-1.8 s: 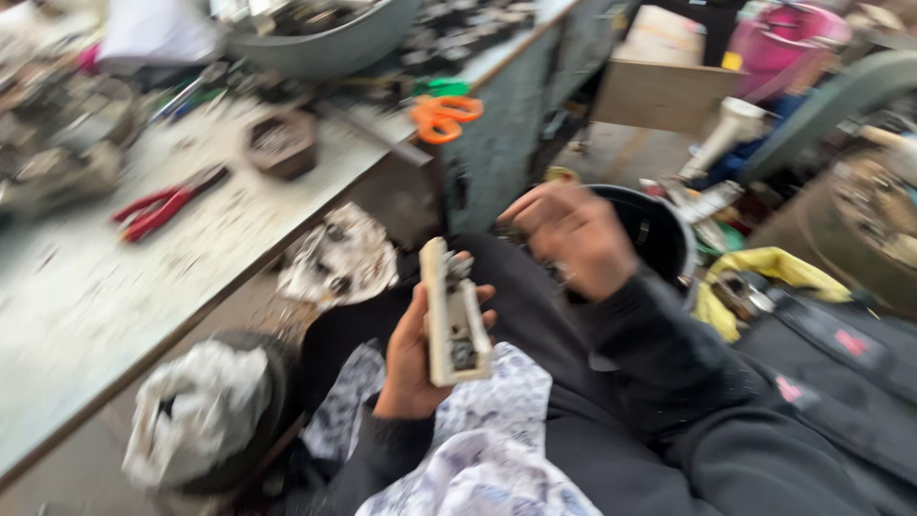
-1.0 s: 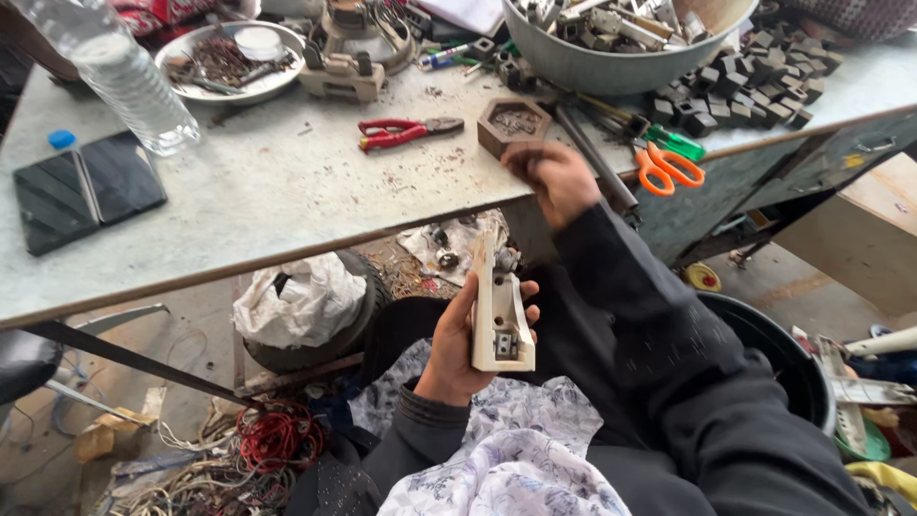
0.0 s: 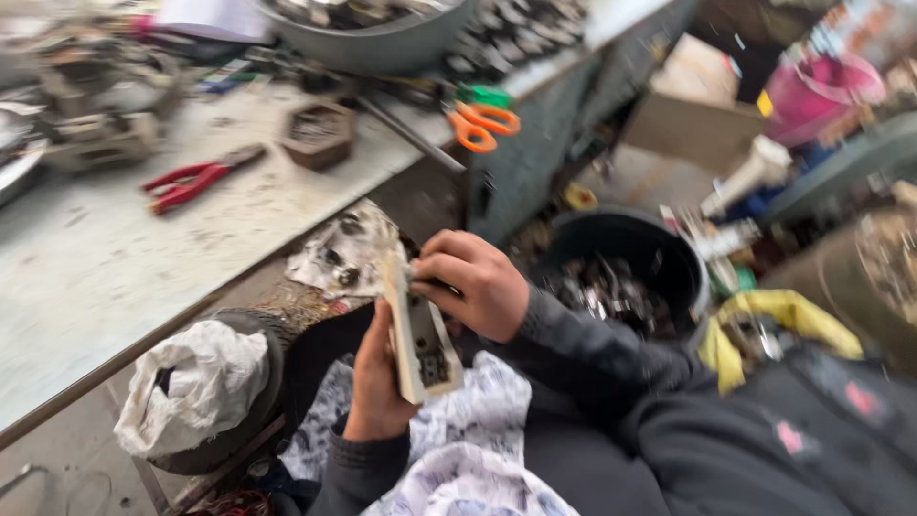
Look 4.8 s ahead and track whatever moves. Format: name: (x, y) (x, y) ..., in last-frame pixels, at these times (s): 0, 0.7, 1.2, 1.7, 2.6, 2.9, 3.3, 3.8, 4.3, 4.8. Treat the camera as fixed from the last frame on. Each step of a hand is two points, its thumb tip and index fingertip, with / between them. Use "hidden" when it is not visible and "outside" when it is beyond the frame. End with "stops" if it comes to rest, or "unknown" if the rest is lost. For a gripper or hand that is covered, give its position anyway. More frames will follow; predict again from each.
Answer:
cream ceramic fuse holder: (418, 330) (471, 343) (460, 340) (424, 338) (378, 329) (378, 332) (381, 335) (429, 330) (425, 310) (378, 298)
long yellow screwdriver with green handle: (413, 87) (413, 87) (413, 87) (413, 87) (413, 87) (435, 75) (546, 117) (478, 226) (488, 304) (499, 300)
left hand: (376, 302)/(421, 283) (436, 308)/(484, 315) (426, 308)/(471, 303) (385, 311)/(441, 302) (332, 300)/(371, 283) (331, 303)/(366, 279) (328, 302)/(374, 286) (379, 292)/(422, 271) (374, 274)/(419, 252) (318, 267)/(365, 235)
right hand: (416, 287)/(417, 268) (486, 306)/(490, 291) (473, 305)/(477, 288) (451, 270)/(445, 252) (492, 91)/(485, 82) (534, 66)/(532, 69) (625, 162)/(625, 145) (534, 288)/(525, 275) (539, 332)/(523, 326) (581, 331)/(560, 321)

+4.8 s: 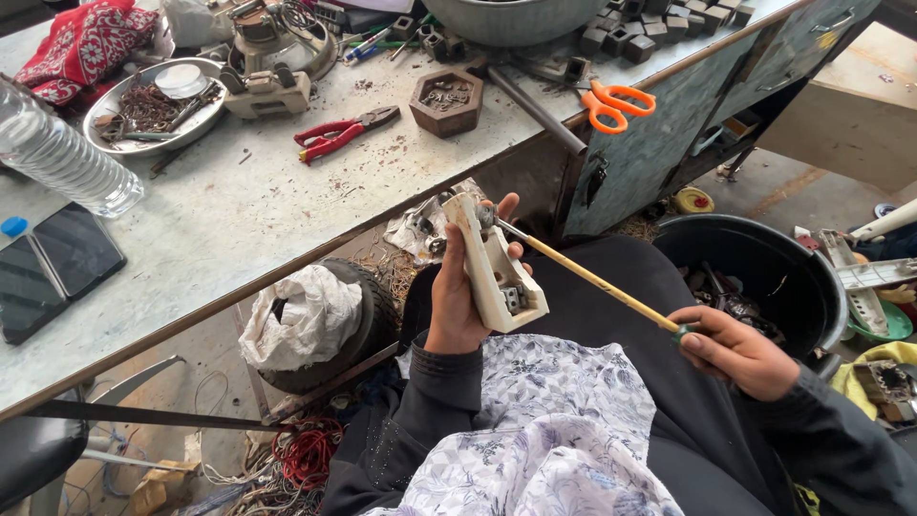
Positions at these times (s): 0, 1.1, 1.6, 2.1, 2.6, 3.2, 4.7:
cream ceramic fuse holder: (493, 265) (472, 269) (470, 268) (468, 271) (470, 285) (457, 279) (598, 327)
long yellow screwdriver with green handle: (609, 288) (628, 302) (634, 304) (636, 310) (651, 333) (659, 320) (641, 217)
left hand: (444, 227)/(490, 203) (432, 230)/(466, 203) (437, 233)/(462, 203) (439, 235)/(465, 210) (467, 258)/(482, 236) (440, 251)/(457, 231) (575, 274)/(630, 286)
right hand: (691, 338)/(667, 324) (728, 372)/(696, 330) (732, 376)/(696, 329) (734, 377)/(698, 335) (744, 399)/(711, 355) (757, 402)/(723, 337) (645, 315)/(654, 292)

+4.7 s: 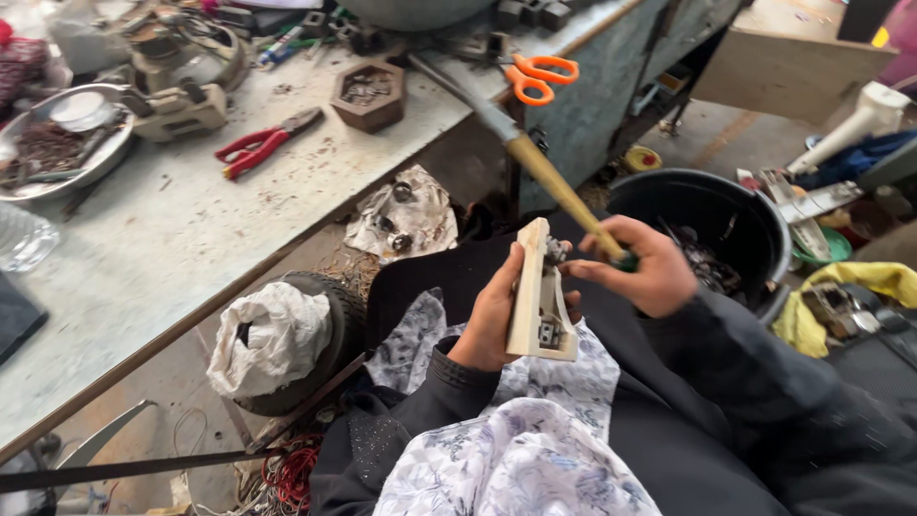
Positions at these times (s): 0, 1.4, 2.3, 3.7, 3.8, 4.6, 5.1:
cream ceramic fuse holder: (542, 294) (533, 302) (496, 310) (462, 316) stops
long yellow screwdriver with green handle: (552, 179) (487, 302) (444, 319) (429, 361) (427, 362) (444, 354) (436, 354)
left hand: (511, 246)/(566, 247) (513, 253)/(566, 274) (465, 265)/(515, 273) (423, 275)/(472, 272) (424, 274)/(475, 270) (431, 273)/(478, 274) (429, 277)/(478, 281)
right hand: (583, 274)/(589, 250) (561, 276)/(565, 253) (509, 276)/(511, 256) (469, 283)/(460, 264) stops

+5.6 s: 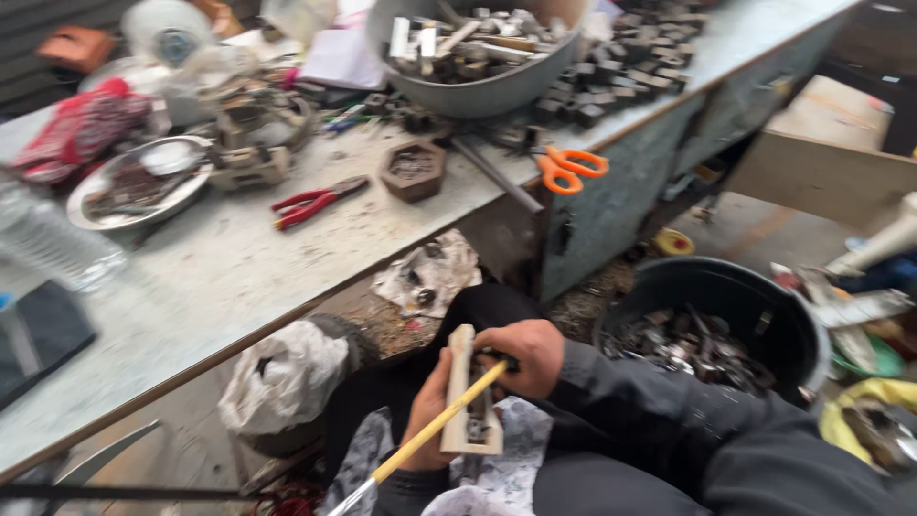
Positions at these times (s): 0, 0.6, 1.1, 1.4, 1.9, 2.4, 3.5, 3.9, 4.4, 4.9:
cream ceramic fuse holder: (470, 393) (468, 394) (468, 389) (466, 391) (476, 393) (496, 393) (565, 393) (561, 388) (536, 358) (494, 349)
long yellow screwdriver with green handle: (430, 429) (422, 435) (430, 425) (420, 416) (417, 412) (434, 401) (508, 358) (521, 358) (427, 174) (387, 114)
left hand: (440, 352)/(487, 362) (438, 353)/(484, 363) (443, 348)/(486, 359) (439, 352)/(487, 359) (448, 349)/(489, 357) (472, 348)/(518, 360) (551, 343)/(589, 372) (546, 340)/(586, 363) (515, 315)/(560, 324) (468, 311)/(505, 321)
right hand: (482, 362)/(473, 348) (480, 365)/(471, 349) (480, 360)/(477, 345) (478, 364)/(481, 340) (489, 359)/(492, 340) (511, 364)/(512, 346) (600, 372)/(600, 346) (597, 361)/(594, 342) (491, 228)/(497, 218) (425, 155)/(435, 132)

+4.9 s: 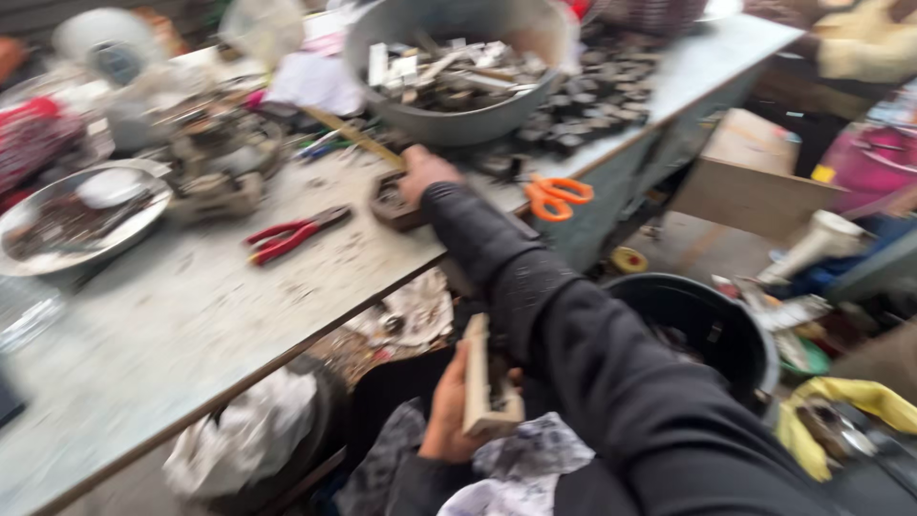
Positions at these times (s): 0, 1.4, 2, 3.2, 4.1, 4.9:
cream ceramic fuse holder: (490, 378) (584, 404) (560, 399) (575, 421) (591, 421) (547, 419)
long yellow screwdriver with green handle: (358, 139) hidden (504, 487) (596, 259) (581, 278) (527, 273)
left hand: (460, 341)/(499, 348) (560, 356)/(600, 363) (535, 352)/(579, 354) (549, 358)/(606, 370) (565, 369)/(620, 383) (521, 388)/(566, 380)
right hand: (400, 180)/(409, 156) outside/(709, 493) (745, 509)/(657, 460) (604, 397)/(604, 360) (619, 395)/(614, 361) (577, 399)/(573, 362)

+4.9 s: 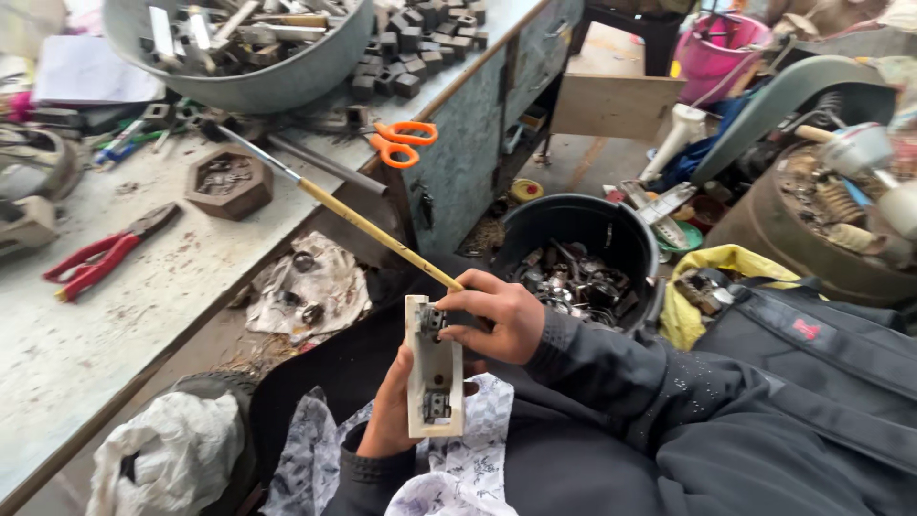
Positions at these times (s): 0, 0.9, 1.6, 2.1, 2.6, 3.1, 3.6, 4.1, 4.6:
cream ceramic fuse holder: (434, 367) (404, 392) (420, 384) (450, 364) (402, 362) (334, 357) (330, 359) (334, 357) (316, 368)
long yellow screwdriver with green handle: (375, 231) (324, 253) (354, 249) (418, 227) (473, 246) (452, 315) (470, 315) (476, 299) (470, 332)
left hand: (399, 345)/(449, 326) (376, 385)/(393, 328) (407, 373)/(408, 321) (434, 343)/(452, 308) (372, 351)/(406, 289) (306, 350)/(326, 275) (300, 354)/(327, 278) (296, 358)/(329, 275) (280, 369)/(325, 285)
right hand: (451, 340)/(440, 306) (409, 359)/(386, 315) (428, 348)/(411, 316) (476, 309)/(457, 293) (549, 320)/(528, 267) (527, 348)/(498, 308) (560, 348)/(527, 313) (562, 338)/(530, 314) (555, 346)/(522, 343)

